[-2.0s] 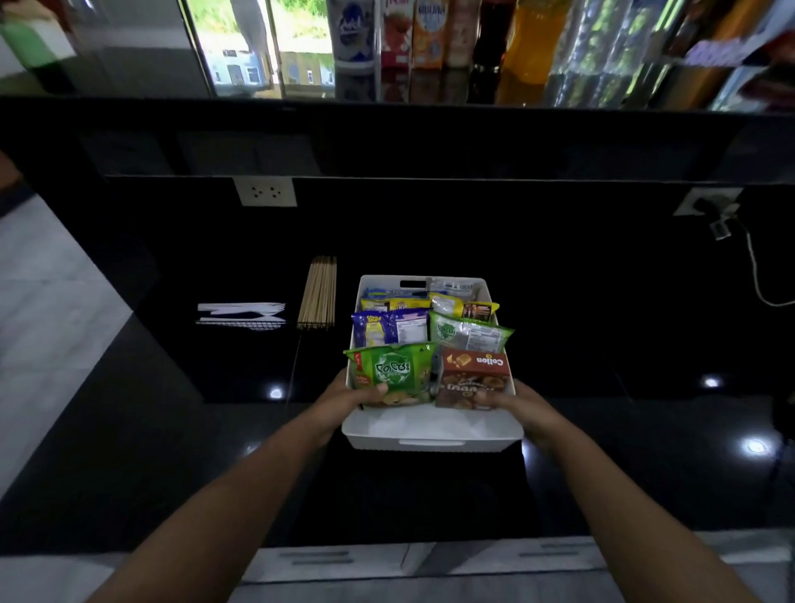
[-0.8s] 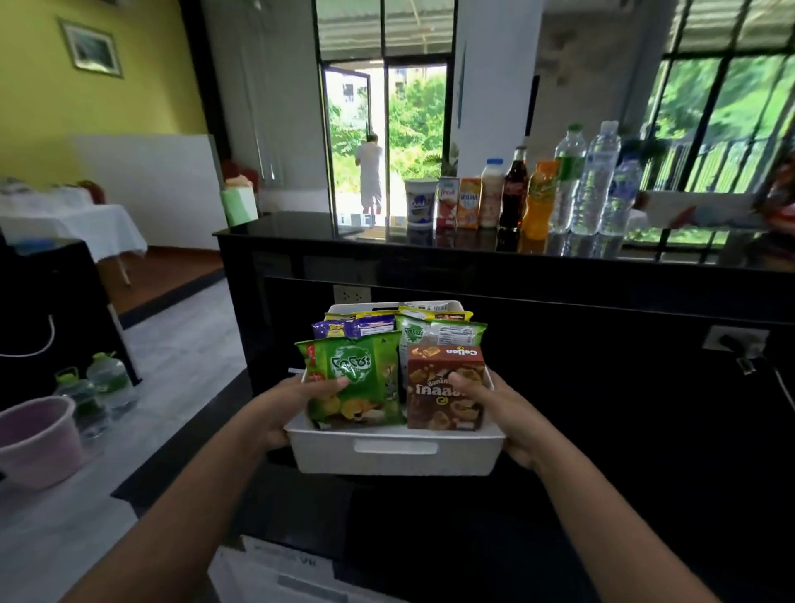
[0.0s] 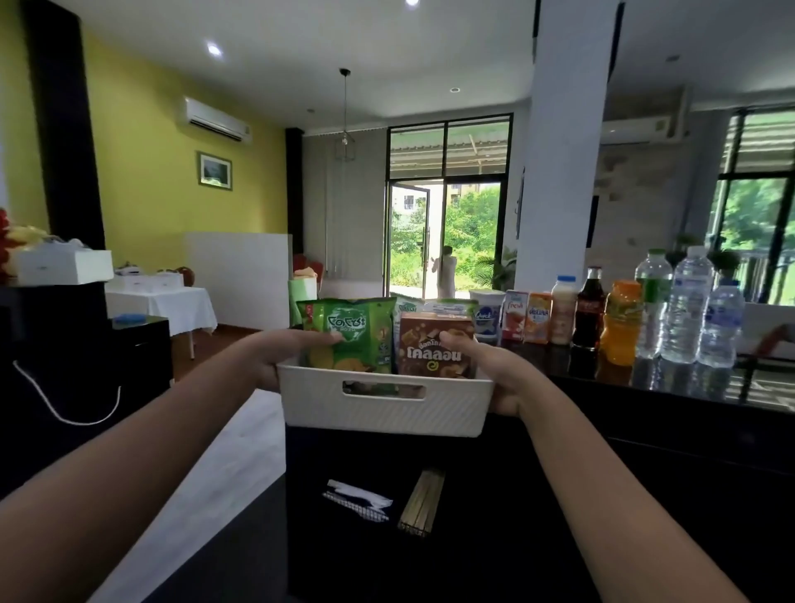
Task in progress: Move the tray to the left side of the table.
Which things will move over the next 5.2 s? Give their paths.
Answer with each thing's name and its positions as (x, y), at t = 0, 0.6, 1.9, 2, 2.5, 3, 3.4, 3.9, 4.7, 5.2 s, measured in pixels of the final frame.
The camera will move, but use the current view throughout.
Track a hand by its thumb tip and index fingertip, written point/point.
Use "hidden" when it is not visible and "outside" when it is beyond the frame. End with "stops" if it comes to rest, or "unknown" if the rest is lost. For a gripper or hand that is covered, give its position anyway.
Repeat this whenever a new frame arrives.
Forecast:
white plastic tray: (385, 393) (382, 345) (404, 326) stops
green snack bag: (348, 338) (358, 308) (391, 300) (391, 300) (392, 295) (382, 297) (384, 297) (390, 305) (407, 308) (408, 306)
brown Collon box: (436, 349) (420, 317) (440, 307) (440, 308) (437, 307) (448, 305) (448, 310) (441, 309) stops
left hand: (342, 343)/(339, 350) (355, 313)/(351, 321) (399, 278)/(398, 267) (399, 279)/(401, 271) (397, 276)/(401, 267) (385, 269)/(390, 272) (383, 266)/(377, 268) (390, 282)/(388, 290) (404, 310)/(395, 286) (402, 310)/(400, 274)
right hand: (438, 338)/(439, 356) (410, 308)/(427, 325) (430, 290)/(439, 278) (431, 296)/(440, 287) (434, 301)/(435, 291) (432, 282)/(438, 268) (425, 282)/(447, 295) (428, 305)/(433, 296) (453, 305)/(446, 287) (438, 306)/(448, 280)

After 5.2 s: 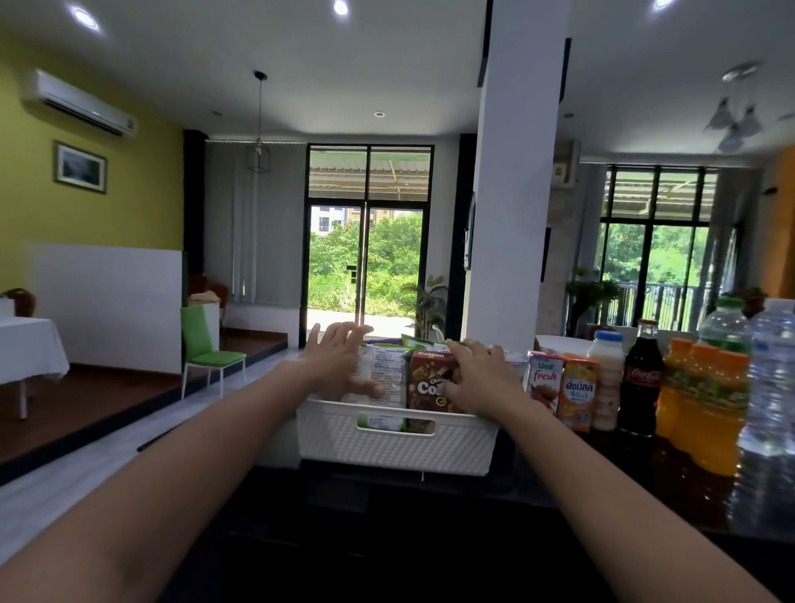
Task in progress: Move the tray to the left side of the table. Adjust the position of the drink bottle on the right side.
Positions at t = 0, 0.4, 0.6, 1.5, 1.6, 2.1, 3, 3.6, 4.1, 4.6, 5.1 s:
white plastic tray: (397, 433) (397, 430) (395, 428) (390, 413) stops
green snack bag: (380, 377) (368, 377) (366, 377) (347, 370) stops
green-label water bottle: (724, 336) (724, 336) (724, 336) (724, 336) (724, 336) (724, 336) (724, 336) (724, 336) (724, 336) (724, 336) (732, 381)
left hand: (383, 394)/(369, 327) (353, 347)/(328, 348) (347, 348)/(353, 373) (429, 356)/(403, 322) (459, 363)/(433, 328) (671, 393)/(625, 345) outside outside outside (748, 303)/(727, 288) (751, 303)/(720, 306)
right hand: (439, 383)/(449, 339) (440, 374)/(466, 357) (437, 387)/(456, 373) (504, 372)/(530, 347) (529, 379)/(549, 352) (742, 420)/(740, 388) outside outside outside outside (760, 301)/(770, 307)

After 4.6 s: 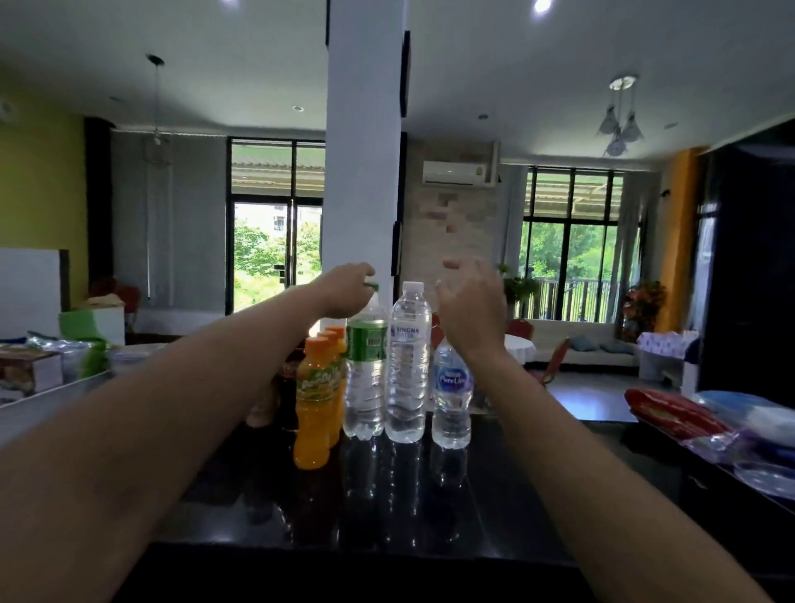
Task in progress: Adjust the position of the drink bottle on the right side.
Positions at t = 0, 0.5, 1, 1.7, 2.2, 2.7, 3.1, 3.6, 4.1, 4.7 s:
orange juice bottle: (333, 388) (333, 388) (333, 388) (333, 388) (333, 388) (326, 388) (320, 387) (313, 387) (306, 394) (314, 391)
left hand: (372, 287)/(372, 272) (381, 286)/(366, 290) (378, 289)/(371, 285) (377, 288)/(370, 283) (375, 287)/(370, 283) (355, 292)/(352, 262) (293, 312)/(309, 298) (318, 337)/(337, 329) (333, 336)/(312, 335) (329, 337)/(328, 337)
right hand: (444, 281)/(446, 267) (402, 285)/(416, 290) (397, 288)/(425, 294) (416, 288)/(400, 288) (423, 295)/(399, 285) (415, 289)/(407, 272) (314, 344)/(339, 323) (295, 405)/(338, 368) (292, 434)/(331, 391) (301, 445)/(323, 406)

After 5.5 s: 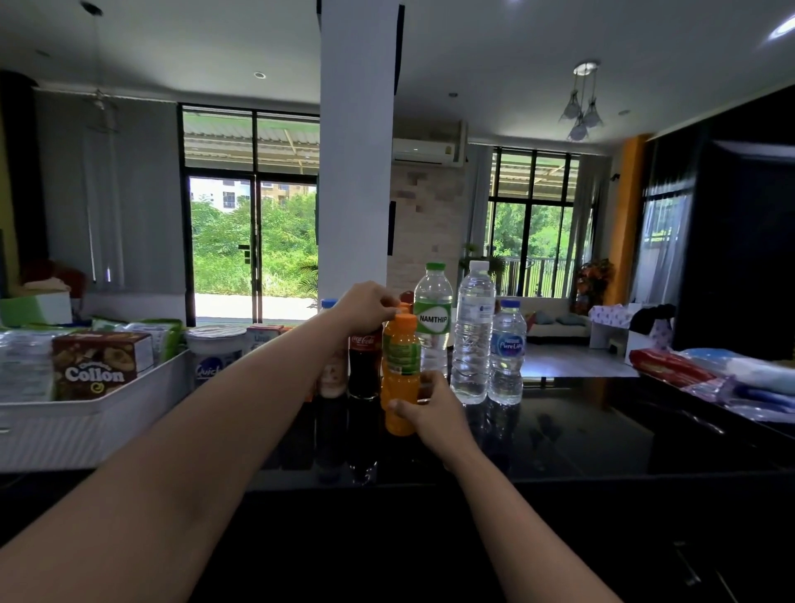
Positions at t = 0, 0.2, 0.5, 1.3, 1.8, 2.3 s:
left hand: (399, 310)/(398, 308) (386, 311)/(384, 305) (353, 313)/(354, 303) (337, 303)/(348, 294) (346, 309)/(347, 293) (349, 307)/(326, 306)
right hand: (388, 400)/(413, 374) (392, 400)/(415, 374) (388, 396)/(419, 370) (355, 292)/(371, 281) (376, 286)/(363, 288) (383, 288)/(360, 289)

